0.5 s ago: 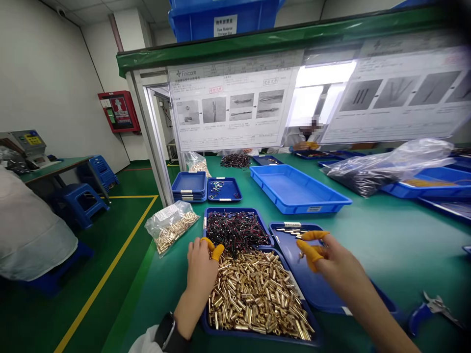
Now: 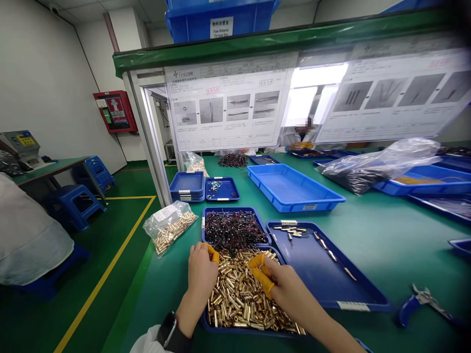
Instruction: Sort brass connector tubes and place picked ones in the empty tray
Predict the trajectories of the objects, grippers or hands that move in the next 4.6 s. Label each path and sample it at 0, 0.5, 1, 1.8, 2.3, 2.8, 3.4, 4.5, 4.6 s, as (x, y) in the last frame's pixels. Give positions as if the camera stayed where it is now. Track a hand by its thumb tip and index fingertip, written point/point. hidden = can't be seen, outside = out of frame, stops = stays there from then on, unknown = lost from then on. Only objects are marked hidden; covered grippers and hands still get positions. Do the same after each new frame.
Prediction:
left hand: (207, 258)/(212, 260) (242, 273)/(250, 273) (256, 266)/(251, 262) (258, 272)/(251, 267) (255, 268)/(254, 269) (255, 267)/(250, 267) (246, 274)/(243, 273) (258, 281)/(272, 299) (258, 279)/(269, 300)
right hand: (259, 277)/(258, 279) (258, 268)/(254, 269) (263, 278)/(256, 274) (253, 269)/(256, 273) (252, 276)/(255, 279) (250, 271)/(256, 280) (246, 275)/(247, 275) (257, 274)/(261, 277) (257, 278)/(261, 278)

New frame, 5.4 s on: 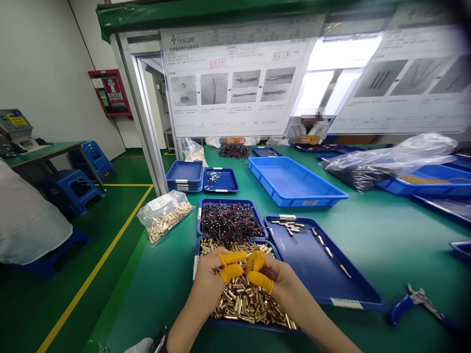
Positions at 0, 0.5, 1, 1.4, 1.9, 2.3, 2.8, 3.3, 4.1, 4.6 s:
brass connector tube with wire: hidden hidden (254, 257) (252, 261) (249, 259) (252, 265) (253, 264) (249, 257) (237, 294) (289, 228)
left hand: (246, 266)/(247, 267) (237, 254)/(239, 253) (233, 262)/(241, 262) (244, 262)/(248, 259) (242, 261)/(245, 257) (235, 261)/(251, 263) (237, 264)/(250, 269) (235, 258)/(241, 258) (240, 298)/(240, 307) (204, 254)/(208, 248)
right hand: (243, 272)/(250, 276) (259, 266)/(261, 275) (264, 264)/(259, 270) (258, 267)/(259, 275) (258, 270)/(260, 280) (254, 270)/(264, 284) (256, 270)/(259, 270) (256, 263)/(255, 263) (236, 305)/(239, 278) (279, 245)/(282, 237)

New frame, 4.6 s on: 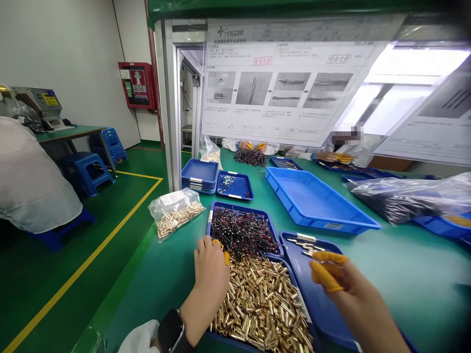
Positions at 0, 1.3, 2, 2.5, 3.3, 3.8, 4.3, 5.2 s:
brass connector tube with wire: (316, 251) (353, 274) stops
brass connector tube with wire: hidden hidden hidden (257, 284) (262, 277) (264, 280) (266, 282) (273, 295)
left hand: (214, 259)/(218, 254) (258, 283)/(261, 284) (263, 280)/(262, 282) (245, 284)/(253, 292) (246, 274)/(262, 278) (246, 277)/(261, 280) (242, 283)/(256, 292) (250, 294)/(262, 304)
right hand: (303, 268)/(305, 259) (265, 290)/(265, 290) (273, 292)/(269, 292) (274, 282)/(278, 285) (271, 287)/(275, 301) (271, 287)/(273, 300) (268, 288)/(273, 290) (265, 298)/(270, 292)

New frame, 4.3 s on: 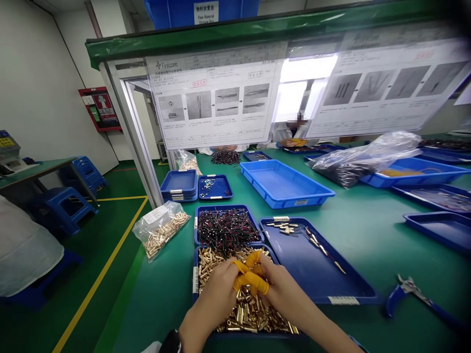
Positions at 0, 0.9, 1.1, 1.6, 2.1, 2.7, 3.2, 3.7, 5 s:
brass connector tube with wire: (248, 272) (254, 280) (254, 277) (288, 235) stops
small bunch of red and black wires: hidden hidden hidden hidden hidden hidden (205, 221) (236, 251) (238, 264)
left hand: (230, 279)/(242, 284) (237, 287)/(247, 293) (239, 287)/(247, 289) (182, 282)/(192, 280) (173, 286)/(185, 287) (179, 285)/(184, 292) (178, 284)/(187, 287) (234, 263)/(236, 254) (237, 259)/(236, 266)
right hand: (251, 276)/(255, 277) (241, 285)/(250, 279) (245, 277)/(253, 272) (238, 219)/(239, 221) (215, 218)/(212, 220) (234, 212)/(218, 216) (199, 220)/(202, 219) (253, 259)/(243, 256) (253, 288)/(238, 270)

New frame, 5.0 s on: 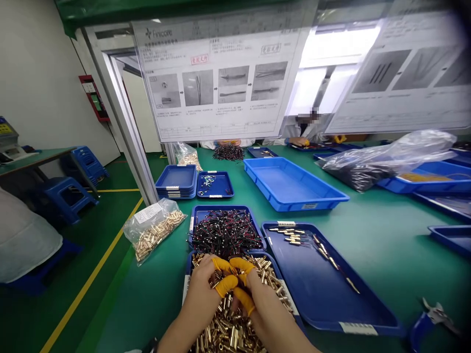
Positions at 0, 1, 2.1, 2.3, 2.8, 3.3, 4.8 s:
small bunch of red and black wires: (234, 277) (251, 278) (227, 283) (227, 284) (226, 286) (221, 286) (221, 286)
left hand: (234, 273)/(232, 279) (249, 294)/(251, 299) (231, 279)/(229, 290) (228, 278)/(228, 286) (235, 279)/(237, 284) (234, 286)/(237, 287) (239, 288)/(239, 290)
right hand: (250, 306)/(234, 282) (253, 266)/(254, 253) (239, 279)/(240, 280) (242, 281)/(245, 281) (245, 292)/(244, 288) (244, 295)/(242, 298) (235, 293)/(236, 290)

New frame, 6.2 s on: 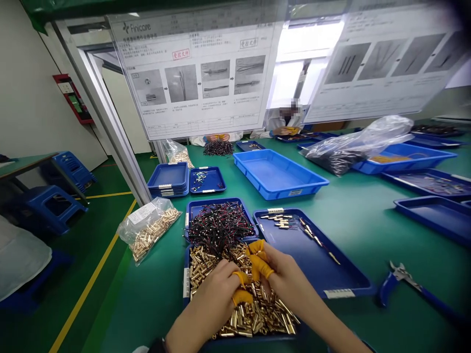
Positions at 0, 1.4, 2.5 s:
brass connector tube: (245, 285) (240, 272) (240, 281)
left hand: (233, 286)/(243, 294) (240, 272)/(241, 272) (245, 281)/(238, 279)
right hand: (259, 266)/(257, 268) (244, 271)/(245, 270) (237, 283)/(244, 286)

